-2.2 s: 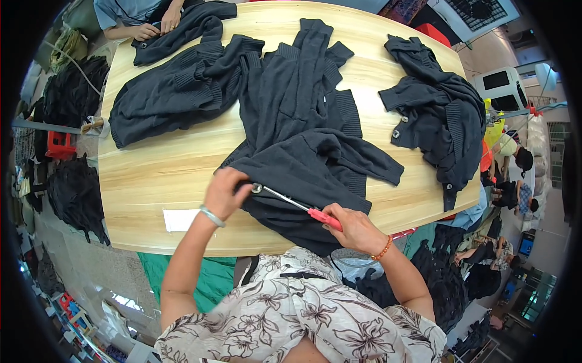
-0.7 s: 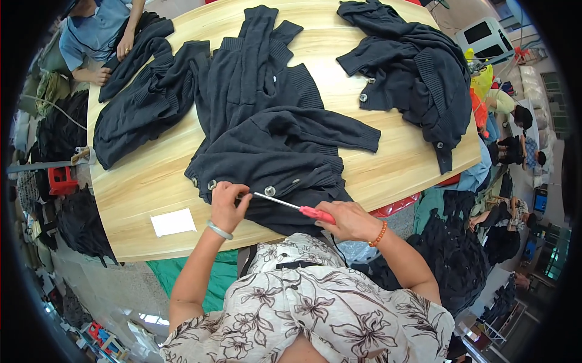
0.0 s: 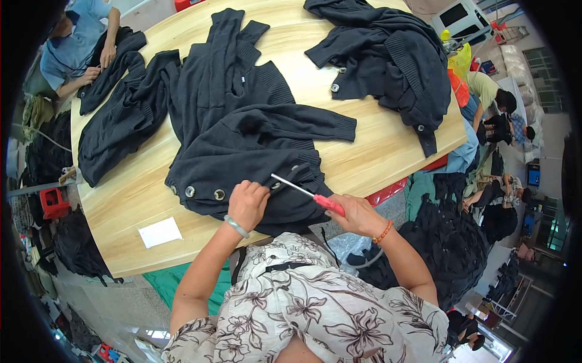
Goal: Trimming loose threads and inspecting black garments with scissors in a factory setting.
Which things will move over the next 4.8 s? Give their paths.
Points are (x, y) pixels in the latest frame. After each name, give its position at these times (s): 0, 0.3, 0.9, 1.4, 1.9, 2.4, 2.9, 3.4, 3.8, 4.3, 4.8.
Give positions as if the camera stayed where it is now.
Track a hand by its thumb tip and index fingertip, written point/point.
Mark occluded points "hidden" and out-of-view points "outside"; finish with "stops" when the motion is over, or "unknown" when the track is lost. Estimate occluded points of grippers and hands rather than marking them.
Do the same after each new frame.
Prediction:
red air blow gun with metal nozzle: (325, 202) (337, 208) (344, 219) (351, 222) (349, 222) (357, 203) (241, 162) (375, 113) (542, 112) outside (283, 161)
black buttoned cardigan: (250, 159) (251, 162) (252, 164) (248, 162) (248, 162) (241, 162) (229, 175) (284, 160) (386, 115) (289, 116) (239, 153)
left hand: (268, 196)/(267, 193) (283, 190)/(283, 185) (295, 192)/(294, 183) (300, 195)/(303, 182) (307, 198)/(307, 191) (303, 182)/(301, 177) (194, 185)/(190, 176) (259, 188)/(260, 160) (295, 97)/(289, 98) (127, 193)/(181, 182) (187, 210)/(171, 193)
right hand: (328, 216)/(331, 206) (340, 219)/(343, 209) (348, 231)/(351, 223) (357, 232)/(360, 227) (355, 231)/(357, 225) (350, 211)/(357, 208) (246, 200)/(239, 166) (346, 164)/(341, 147) (512, 103)/(515, 96) outside (284, 191)/(292, 170)

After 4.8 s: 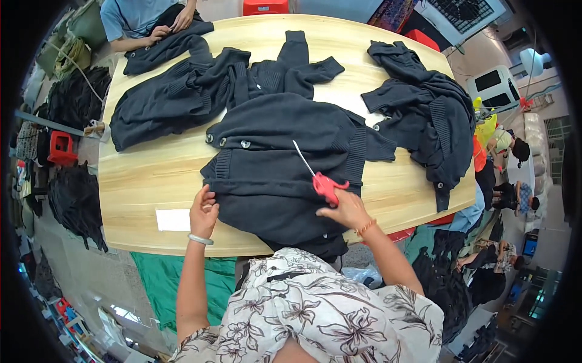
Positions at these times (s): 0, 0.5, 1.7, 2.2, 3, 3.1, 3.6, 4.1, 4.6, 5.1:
red air blow gun with metal nozzle: (325, 187) (344, 177) (379, 215) (335, 203) (353, 214) (340, 209) (281, 194) (300, 210) (300, 209) (306, 213)
left hand: (217, 206)/(207, 185) (195, 187)/(195, 181) (337, 213)/(347, 191) (336, 215)/(347, 194) (277, 171)/(278, 155) (259, 169)/(261, 155) (243, 156)/(247, 144) (233, 174)/(225, 158) (214, 135)/(212, 118) (231, 156)/(233, 148)
right hand: (319, 214)/(329, 196) (331, 191)/(340, 191) (379, 224)/(386, 215) (344, 215)/(349, 209) (354, 223)/(357, 213) (343, 219)/(347, 210) (294, 204)/(303, 198) (301, 215)/(303, 207) (301, 215)/(302, 206) (308, 219)/(309, 211)

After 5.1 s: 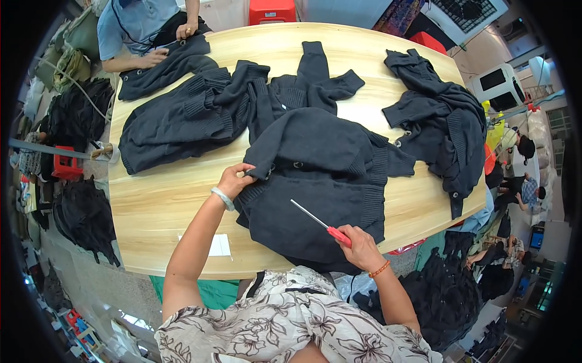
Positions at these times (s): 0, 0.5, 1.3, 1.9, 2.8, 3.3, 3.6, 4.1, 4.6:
red air blow gun with metal nozzle: (337, 235) (333, 258) (342, 210) (346, 178) (348, 195) (349, 204) (361, 199) (376, 205) (372, 180)
black buttoned cardigan: (314, 181) (328, 177) (206, 70) (199, 108) stops
black buttoned cardigan: (296, 94) (296, 94) (296, 94) (296, 94) (392, 121) (296, 200) (301, 204) (308, 205) (307, 206)
left hand: (256, 178)/(257, 170) (274, 187)/(280, 174) (43, 91)/(42, 80) (207, 181)/(190, 158) (489, 151)/(486, 89) (233, 227)/(216, 210) (274, 201)/(265, 182) (321, 214)/(327, 182) (267, 188)/(278, 178)
right hand: (339, 241)/(340, 233) (339, 265)/(336, 255) (314, 108)/(311, 92) (329, 188)/(339, 198) (417, 183)/(425, 168) (351, 218)/(355, 208) (355, 220)/(361, 201) (373, 220)/(381, 209) (368, 201)/(378, 190)

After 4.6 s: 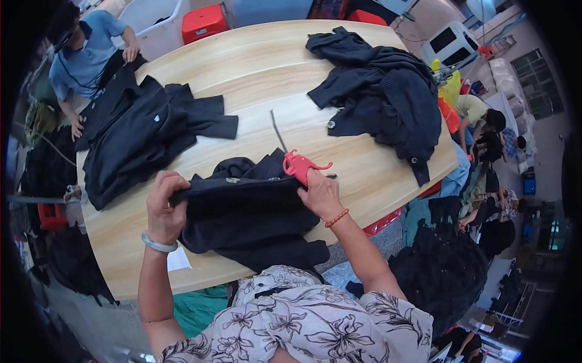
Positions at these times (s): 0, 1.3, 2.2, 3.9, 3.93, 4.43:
red air blow gun with metal nozzle: (298, 166) (252, 248) (319, 165) (311, 239) (314, 239) (324, 254)
black buttoned cardigan: (246, 207) (232, 211) (240, 208) (253, 210) stops
left hand: (180, 197)/(181, 186) (192, 233)/(191, 226) (221, 233)/(219, 230) (251, 202)/(246, 194) (253, 202)/(249, 194) (278, 223)/(281, 214)
right hand: (300, 189)/(308, 174) (261, 256)/(265, 247) (307, 178)/(321, 188) (314, 247)/(316, 238) (316, 246)/(318, 238) (331, 260)/(331, 252)

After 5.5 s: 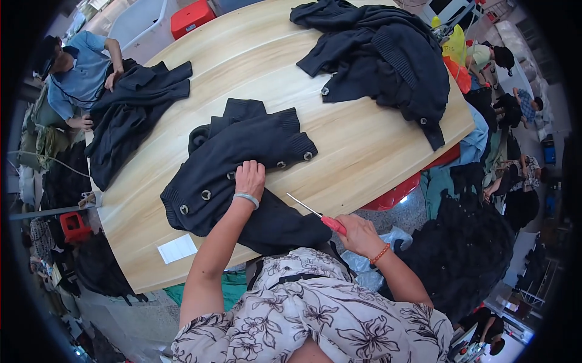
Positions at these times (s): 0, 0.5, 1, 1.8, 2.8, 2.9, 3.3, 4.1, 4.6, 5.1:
red air blow gun with metal nozzle: (332, 224) (313, 209) (335, 204) (352, 194) (273, 91) (243, 56) (259, 142) (174, 150) (200, 109) (207, 99)
black buttoned cardigan: (232, 168) (235, 165) (236, 167) (237, 166) (202, 169) (186, 151) (210, 156) (185, 134) (178, 147) (196, 154)
left hand: (258, 173)/(257, 168) (260, 176)/(258, 173) (291, 166)/(289, 162) (314, 151)/(311, 148) (143, 175)/(145, 160) (124, 158)/(124, 144) (207, 246)/(203, 233) (157, 183)/(158, 177) (167, 224)/(166, 215) (176, 236)/(181, 233)
right hand: (337, 231)/(338, 223) (318, 218)/(324, 211) (338, 212)/(343, 208) (351, 202)/(356, 199) (274, 105)/(281, 99) (242, 70)/(252, 67) (268, 167)/(262, 139) (184, 179)/(180, 150) (210, 124)/(210, 113) (206, 120)/(216, 105)

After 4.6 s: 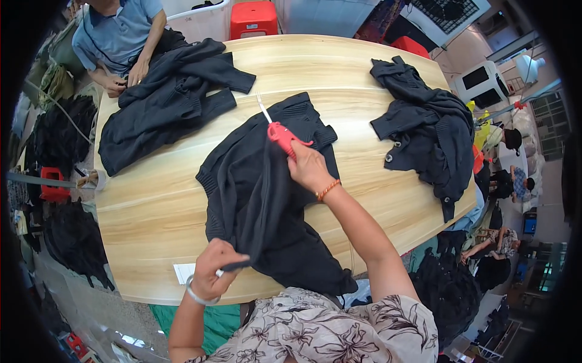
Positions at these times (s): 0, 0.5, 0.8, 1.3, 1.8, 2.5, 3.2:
red air blow gun with metal nozzle: (282, 138) (281, 124) (327, 126) (372, 176) (368, 205) (362, 217) (302, 257)
black buttoned cardigan: (259, 177) (260, 182) (262, 180) (286, 170) (277, 175) (268, 181) (260, 183)
left hand: (237, 265)/(244, 258) (215, 265)/(220, 262) (187, 257)/(195, 252) (261, 231)/(262, 218) unknown
right hand: (289, 158)/(292, 147) (274, 146)/(288, 134) (322, 142)/(327, 140) (370, 185)/(378, 182) (368, 214)/(371, 206) (364, 225)/(365, 215) (313, 263)/(309, 252)

